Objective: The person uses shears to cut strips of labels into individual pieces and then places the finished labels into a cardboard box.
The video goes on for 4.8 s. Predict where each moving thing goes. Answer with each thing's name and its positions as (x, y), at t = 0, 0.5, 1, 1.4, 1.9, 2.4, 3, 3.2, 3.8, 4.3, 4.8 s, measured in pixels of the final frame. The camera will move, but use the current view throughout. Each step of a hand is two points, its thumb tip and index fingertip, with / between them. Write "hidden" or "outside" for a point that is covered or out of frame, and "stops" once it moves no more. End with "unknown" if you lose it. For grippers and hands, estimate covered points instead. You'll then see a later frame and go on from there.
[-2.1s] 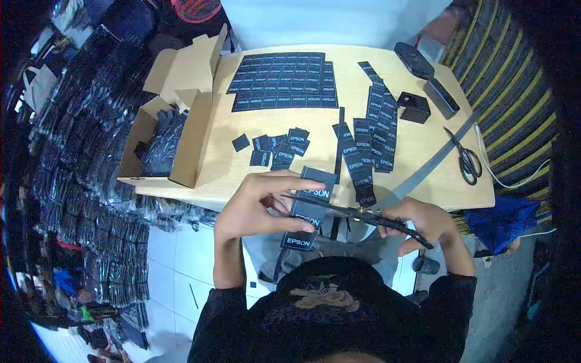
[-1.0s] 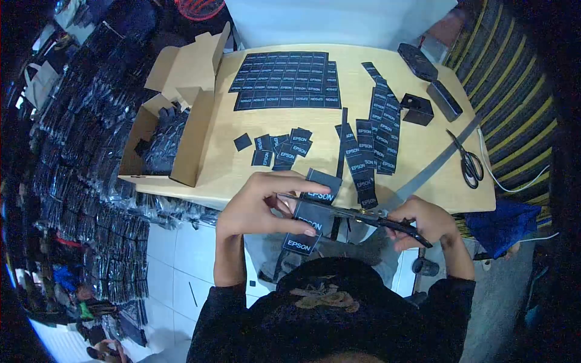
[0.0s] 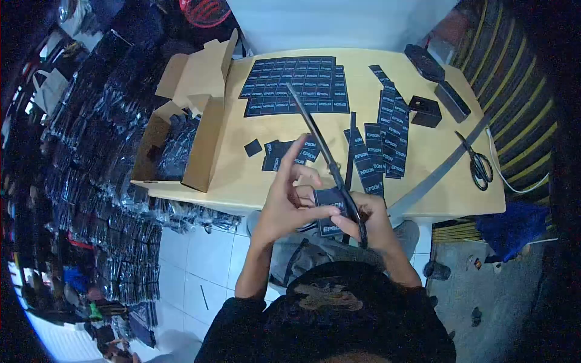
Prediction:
large black shears: (334, 171) (354, 170) (377, 217) (379, 218) (379, 216) (380, 216) (380, 209) (389, 204) (433, 203) (433, 206) (416, 163)
short black EPSON label strip: (330, 211) (316, 182) (304, 191) (324, 205) (325, 202) (326, 201) (321, 186) (303, 165) hidden hidden hidden
long black EPSON label strip: (396, 134) (396, 134) (396, 134) (396, 134) (396, 134) (396, 134) (396, 134) (396, 134) (396, 134) (408, 123) (399, 182)
left hand: (332, 212)/(298, 138) (320, 198)/(315, 175) (304, 214)/(305, 176) (318, 229)/(328, 189) (317, 224)/(328, 187) (319, 223)/(330, 185) (318, 208)/(325, 170) (307, 174)/(305, 151) (331, 151)/(320, 117) (402, 134)/(403, 128) (389, 238)/(393, 209)
right hand: (332, 223)/(336, 209) (349, 240)/(353, 211) (410, 274)/(399, 239) (410, 264)/(403, 234) (411, 262)/(405, 234) (413, 263)/(404, 234) (402, 244)/(412, 231) (411, 241)/(421, 233) (421, 250)/(424, 247) (409, 240)/(409, 239) (398, 194)/(394, 193)

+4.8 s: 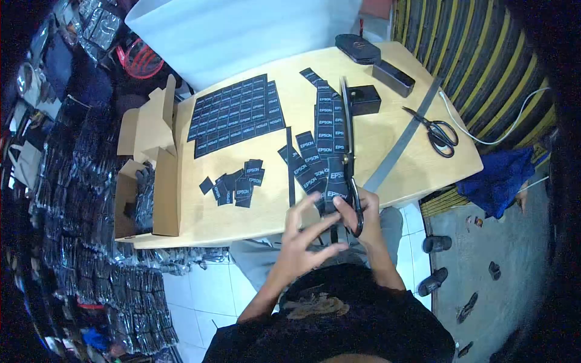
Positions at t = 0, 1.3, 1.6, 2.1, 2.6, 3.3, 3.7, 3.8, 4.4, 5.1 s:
large black shears: (350, 161) (340, 234) (341, 235) (340, 234) (337, 229) (336, 215) (296, 191) (295, 192) (330, 198) (334, 237)
long black EPSON label strip: (335, 186) (278, 233) (278, 238) (277, 241) (276, 239) (225, 221) (280, 226) (287, 230) (265, 227) (271, 245)
left hand: (340, 243)/(334, 215) (284, 254)/(278, 208) (286, 254)/(281, 208) (287, 252)/(284, 207) (284, 249)/(282, 204) (230, 210)/(202, 159) (279, 231)/(253, 190) (290, 236)/(262, 195) (267, 229)/(256, 206) (276, 256)/(278, 212)
right hand: (337, 198)/(334, 197) (376, 278)/(371, 246) (374, 277)/(372, 249) (373, 275)/(373, 250) (365, 262)/(376, 246) (362, 257)/(376, 245) (296, 251)/(300, 234) (290, 249)/(295, 234) (343, 247)/(329, 235) (374, 279)/(368, 252)

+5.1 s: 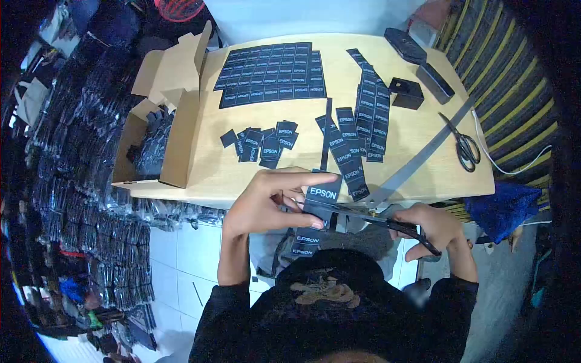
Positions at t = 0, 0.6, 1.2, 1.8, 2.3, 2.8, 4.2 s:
large black shears: (370, 217) (368, 217) (367, 206) (319, 177) (306, 155) (359, 182) (367, 214)
long black EPSON label strip: (315, 212) (319, 214) (264, 186) (231, 180) (300, 209) (296, 193) (321, 208)
left hand: (317, 226)/(332, 176) (322, 228)/(340, 181) (270, 172)/(260, 129) (234, 172)/(210, 127) (303, 211)/(285, 163) (300, 200)/(293, 173) (326, 217)/(337, 184)
right hand: (402, 266)/(400, 239) (399, 261)/(398, 237) (392, 249)/(402, 237) (328, 224)/(335, 217) (305, 206)/(315, 206) (363, 242)/(359, 214) (395, 253)/(400, 236)

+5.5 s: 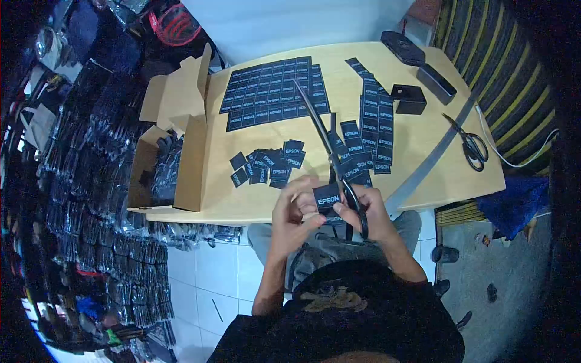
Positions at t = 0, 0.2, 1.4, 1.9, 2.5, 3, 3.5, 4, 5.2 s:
large black shears: (334, 162) (339, 163) (377, 224) (373, 221) (372, 218) (375, 209) (391, 200) (387, 208) (385, 209)
long black EPSON label strip: (330, 203) (330, 204) (323, 214) (321, 210) (321, 207) (312, 195) hidden hidden hidden
pile of cut EPSON labels: (270, 164) (270, 164) (270, 164) (270, 164) (270, 164) (270, 164) (270, 164) (291, 156) (278, 171)
left hand: (328, 218)/(307, 178) (332, 214)/(329, 192) (325, 233)/(334, 201) (323, 229)/(330, 196) (324, 224)/(330, 191) (315, 215)/(317, 182) (280, 174)/(246, 144) (295, 162)/(288, 150) (288, 189)/(288, 162)
right hand: (334, 208)/(344, 208) (339, 214)/(347, 211) (403, 265)/(398, 239) (403, 263)/(399, 238) (400, 257)/(396, 235) (396, 239)/(406, 226) (413, 243)/(421, 234) (403, 250)/(409, 241) (396, 248)/(406, 240)

